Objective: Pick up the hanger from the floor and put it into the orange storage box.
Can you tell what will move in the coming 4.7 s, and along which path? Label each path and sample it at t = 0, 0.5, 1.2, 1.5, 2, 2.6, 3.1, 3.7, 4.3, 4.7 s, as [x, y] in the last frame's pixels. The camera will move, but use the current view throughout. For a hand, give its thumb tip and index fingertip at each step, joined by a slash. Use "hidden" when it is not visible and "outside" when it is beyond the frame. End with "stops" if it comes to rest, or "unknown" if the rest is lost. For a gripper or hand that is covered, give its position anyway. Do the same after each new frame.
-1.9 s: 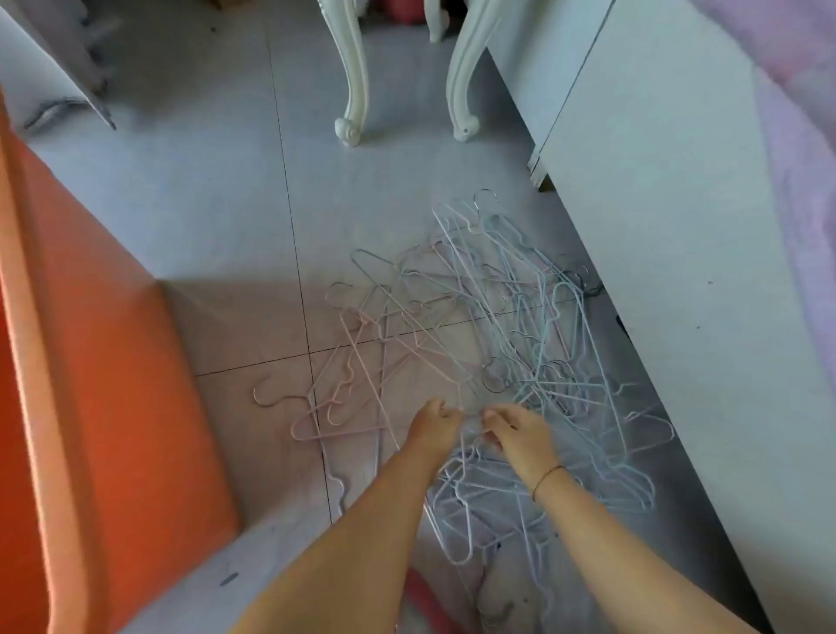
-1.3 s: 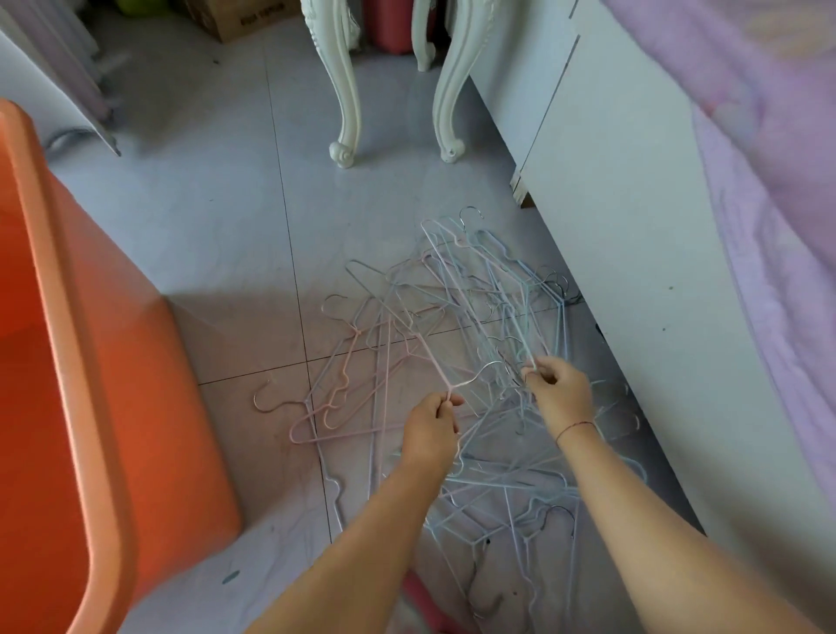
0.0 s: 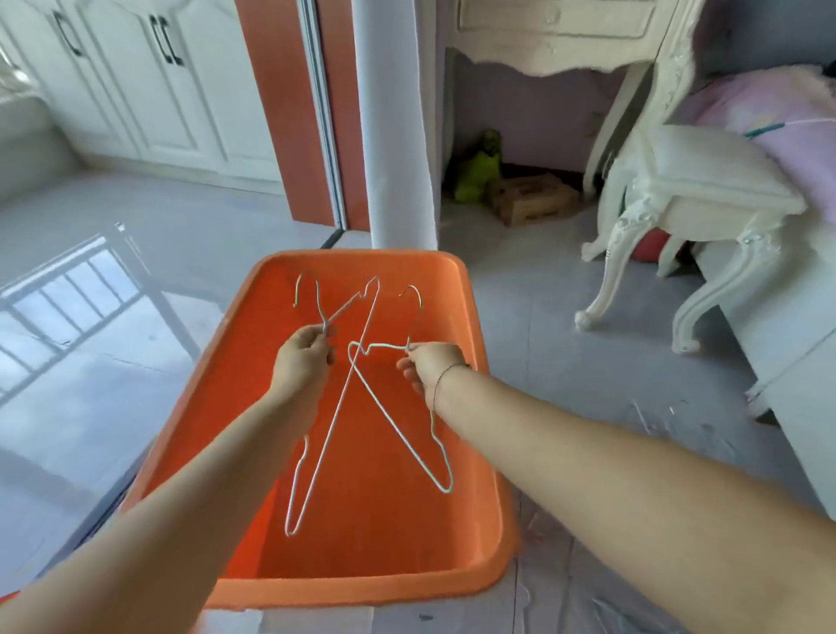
pale pink wire hanger: [329, 386] [338, 474] [375, 442] stops
light blue wire hanger: [408, 399] [394, 469] hidden hidden hidden hidden [409, 468] stops
pale pink wire hanger: hidden hidden hidden hidden outside outside [637, 522] [602, 508] [680, 436] [615, 311]
blue wire hanger: hidden hidden hidden hidden outside outside outside outside outside [797, 472]
left hand: [321, 334]/[339, 327] [328, 431]/[342, 419] [627, 357]/[639, 346] [658, 555]/[655, 550] [685, 616]/outside [731, 606]/[750, 623] [651, 479]/[676, 493] [601, 472]/[620, 495] [652, 377]/[682, 382] [586, 272]/[612, 269]
right hand: [409, 345]/[394, 346] [385, 400]/[390, 400] [739, 579]/[740, 567] [734, 627]/[738, 607] [730, 608]/[731, 601] [791, 616]/[806, 604] [826, 579]/[829, 566] [809, 604]/[798, 598] outside [807, 395]/[802, 358]

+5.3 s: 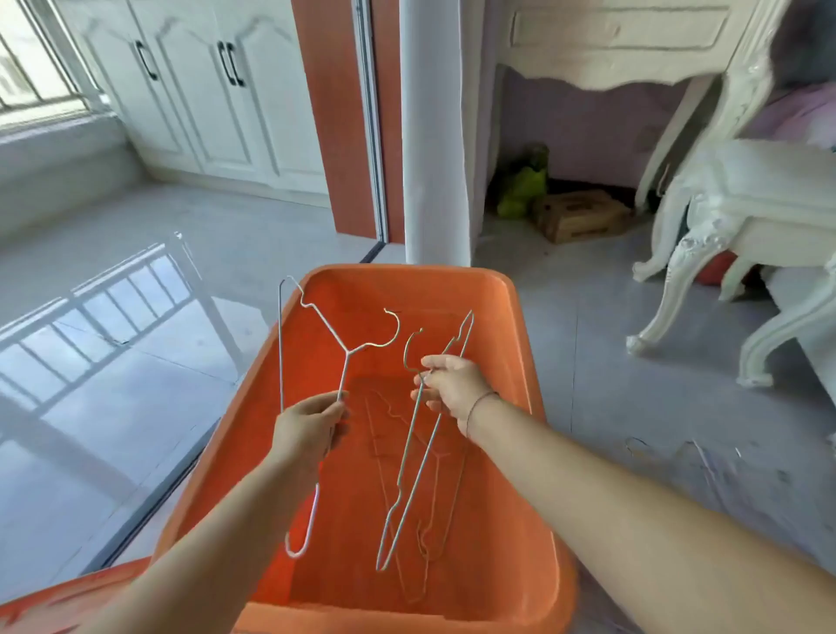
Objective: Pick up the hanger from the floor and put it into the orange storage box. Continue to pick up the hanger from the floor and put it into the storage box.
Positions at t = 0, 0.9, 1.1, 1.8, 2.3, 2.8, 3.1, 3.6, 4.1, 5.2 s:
pale pink wire hanger: [311, 399] [461, 460] hidden hidden hidden hidden hidden hidden hidden hidden
blue wire hanger: [425, 431] [490, 455] hidden hidden hidden hidden hidden hidden hidden hidden
pale blue wire hanger: hidden hidden [680, 514] [679, 501] [698, 419] [664, 427] [672, 508] [671, 547] [648, 566] [639, 526]
white wire hanger: hidden hidden hidden outside outside outside outside outside outside [682, 608]
left hand: [343, 403]/[349, 395] [720, 465]/[723, 468] [648, 510]/[654, 514] [655, 501]/[666, 522] [649, 443]/[672, 449] [634, 500]/[676, 489] [649, 539]/[677, 543] [685, 594]/[691, 601] [670, 599]/[668, 620] [642, 540]/[661, 560]
right hand: [425, 379]/[419, 362] [816, 617]/[801, 608] [766, 632]/[755, 622] outside/[760, 632] outside outside outside outside outside outside

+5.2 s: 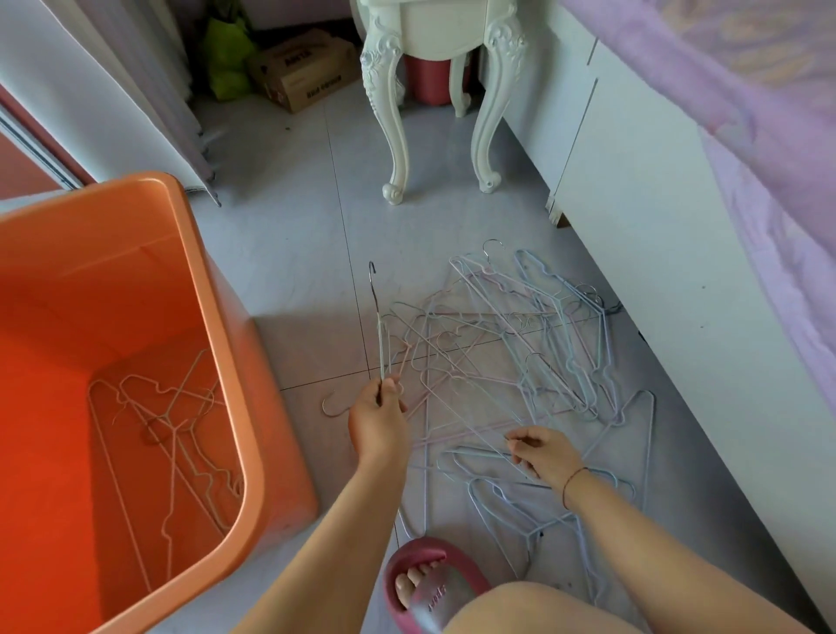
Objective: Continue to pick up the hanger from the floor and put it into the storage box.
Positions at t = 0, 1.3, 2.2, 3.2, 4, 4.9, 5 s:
pale blue wire hanger: [385, 366] [130, 490] hidden hidden hidden hidden hidden
white wire hanger: [464, 399] [179, 464] hidden hidden hidden hidden hidden
pale lavender wire hanger: hidden hidden [474, 396] [446, 370] [425, 386] [415, 389] [418, 388]
light blue wire hanger: hidden hidden hidden [544, 311] [560, 353] [556, 417] [555, 422]
left hand: [382, 379]/[403, 385] [61, 353]/[96, 367] [466, 389]/[467, 392] [424, 320]/[439, 318] [393, 308]/[417, 303] [421, 350]/[420, 364] [420, 341]/[419, 354]
right hand: [512, 445]/[506, 440] [132, 341]/[157, 325] [523, 406]/[519, 404] [576, 343]/[572, 341] [630, 409]/[622, 390] [594, 451]/[581, 444] [593, 451]/[583, 458]

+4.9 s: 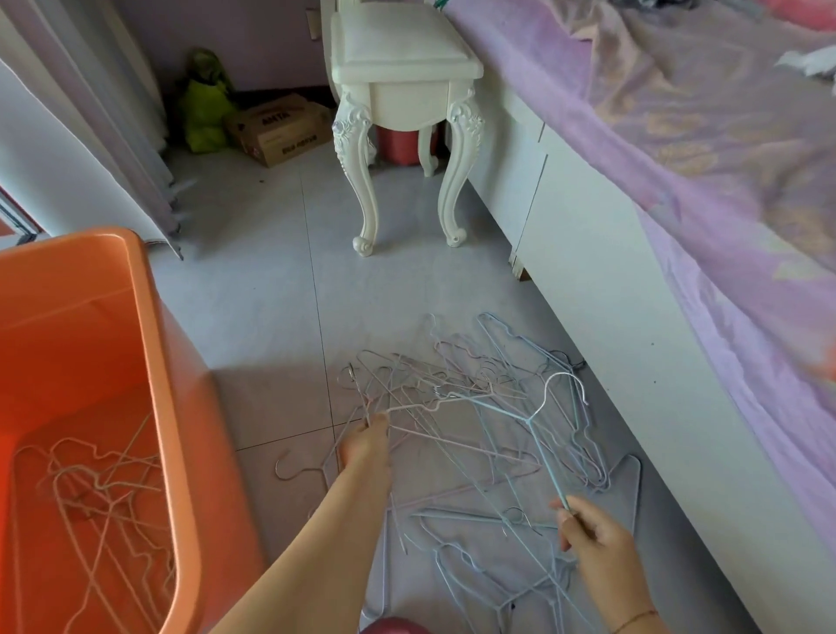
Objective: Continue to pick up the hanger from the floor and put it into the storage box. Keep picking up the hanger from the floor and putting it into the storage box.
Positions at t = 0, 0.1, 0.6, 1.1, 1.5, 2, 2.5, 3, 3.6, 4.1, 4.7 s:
pale lavender wire hanger: [379, 451] [382, 449] [391, 459] [382, 465] [298, 437] outside outside hidden hidden hidden hidden
light blue wire hanger: [522, 477] [522, 482] [525, 477] [511, 462] [419, 402] outside [82, 535] hidden hidden hidden hidden
pink wire hanger: [464, 425] [464, 425] [464, 425] [464, 425] hidden hidden hidden [453, 468] [436, 453] [345, 460] [361, 442]
pale pink wire hanger: hidden hidden hidden hidden hidden hidden hidden hidden [458, 378] [438, 391] [479, 263]
left hand: [385, 409]/[385, 423] [385, 399]/[384, 411] [392, 410]/[405, 410] [387, 408]/[393, 419] [267, 349]/[289, 346] outside [198, 367]/[213, 342] [441, 481]/[450, 486] [434, 417]/[448, 416] [342, 402]/[362, 400] [331, 388]/[355, 384]
right hand: [560, 515]/[546, 508] [559, 514]/[549, 523] [563, 517]/[548, 525] [581, 522]/[571, 532] [493, 439]/[475, 465] outside [443, 377]/[432, 375] [503, 453]/[508, 440] [496, 414]/[489, 409] [455, 378]/[453, 386] [505, 251]/[499, 267]

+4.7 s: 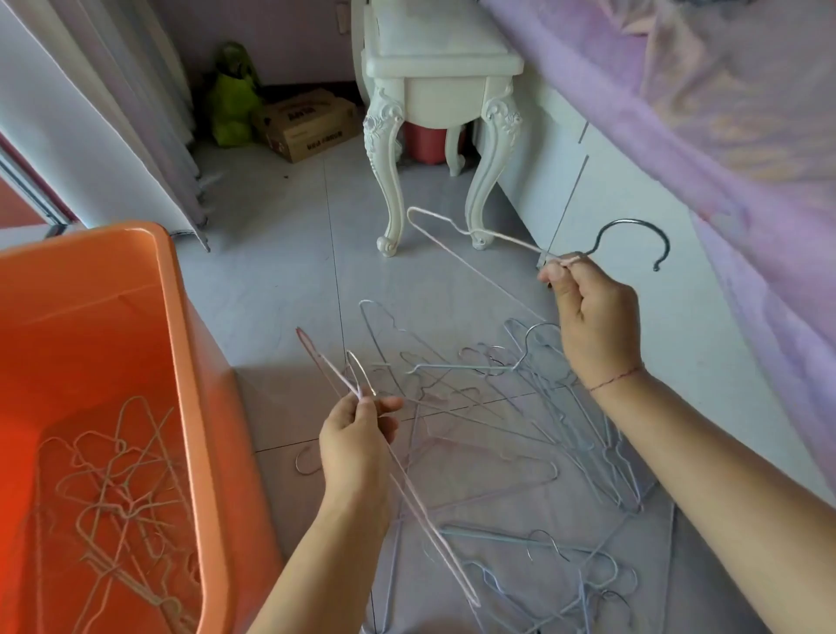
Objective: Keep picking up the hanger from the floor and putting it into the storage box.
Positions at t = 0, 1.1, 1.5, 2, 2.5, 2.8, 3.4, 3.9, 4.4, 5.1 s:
pink wire hanger: [385, 451] [187, 330] outside [101, 554] [101, 554] [101, 554] hidden hidden hidden hidden
pale pink wire hanger: [529, 275] [255, 363] [28, 500] [142, 535] hidden hidden hidden hidden hidden hidden
mint green wire hanger: hidden hidden hidden [452, 487] [486, 480] [501, 440] [616, 522] [607, 525] [571, 511] [446, 383]
white wire hanger: hidden hidden hidden hidden hidden [406, 531] [498, 601] [419, 521] [412, 505] [236, 362]
gray-green wire hanger: [451, 379] hidden hidden [373, 377] stops
left hand: [362, 398]/[388, 396] outside/[15, 200] outside [387, 407]/[396, 426] [390, 503]/[395, 496] [408, 486]/[415, 491] [491, 540]/[502, 543] [437, 470]/[423, 458] [459, 503]/[454, 497] [206, 278]/[231, 288]
right hand: [555, 262]/[544, 277] [262, 211]/[236, 267] [58, 350]/[49, 388] [503, 463]/[504, 479] [490, 527]/[477, 516] [509, 443]/[510, 449] [613, 480]/[618, 502] [613, 489]/[610, 512] [583, 492]/[580, 504] [428, 285]/[421, 308]

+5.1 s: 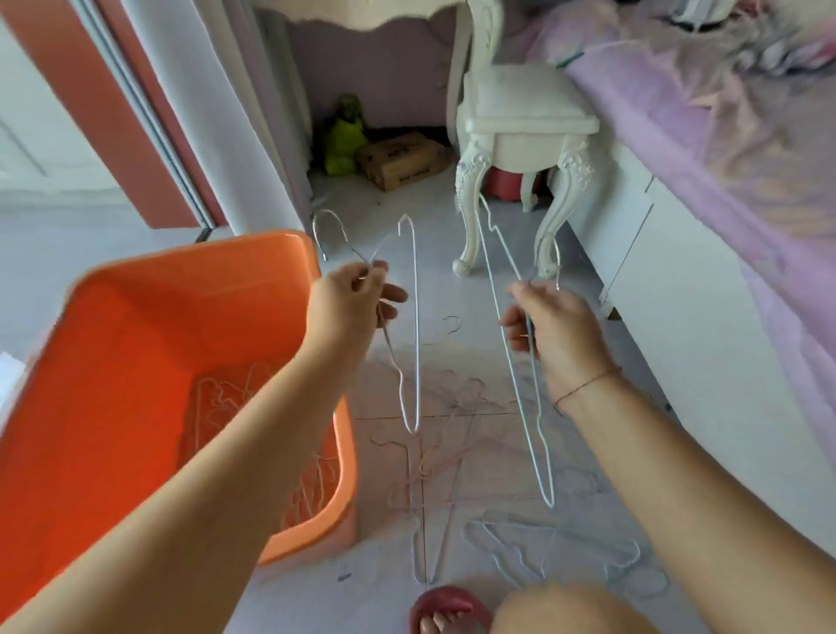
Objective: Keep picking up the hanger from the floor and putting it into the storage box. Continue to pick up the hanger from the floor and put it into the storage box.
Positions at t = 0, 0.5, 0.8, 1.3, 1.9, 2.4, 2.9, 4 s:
mint green wire hanger: [520, 346] [220, 362] [291, 443] hidden hidden hidden hidden hidden
white wire hanger: [396, 314] [136, 398] [256, 451] hidden hidden hidden hidden hidden
pink wire hanger: [483, 471] [483, 471] [483, 471] [483, 471] [500, 477] [491, 467] [493, 464] [458, 443]
lavender wire hanger: [595, 468] [595, 468] [595, 468] [595, 468] [560, 440] [562, 427] [528, 378] outside
gray-green wire hanger: [447, 368] [447, 368] [447, 368] [447, 368] [447, 368] [437, 373] [537, 407] [571, 431]
left hand: [379, 265]/[395, 271] [163, 351]/[148, 342] [297, 334]/[282, 301] [494, 464]/[493, 453] [478, 462]/[484, 462] [467, 447]/[478, 445] [481, 444]/[486, 446] [467, 366]/[479, 376]
right hand: [514, 283]/[509, 297] [254, 304]/[240, 306] [433, 330]/[432, 331] [578, 516]/[577, 509] [563, 507]/[559, 499] [592, 480]/[586, 476] [567, 446]/[566, 446] [714, 579]/[707, 603]

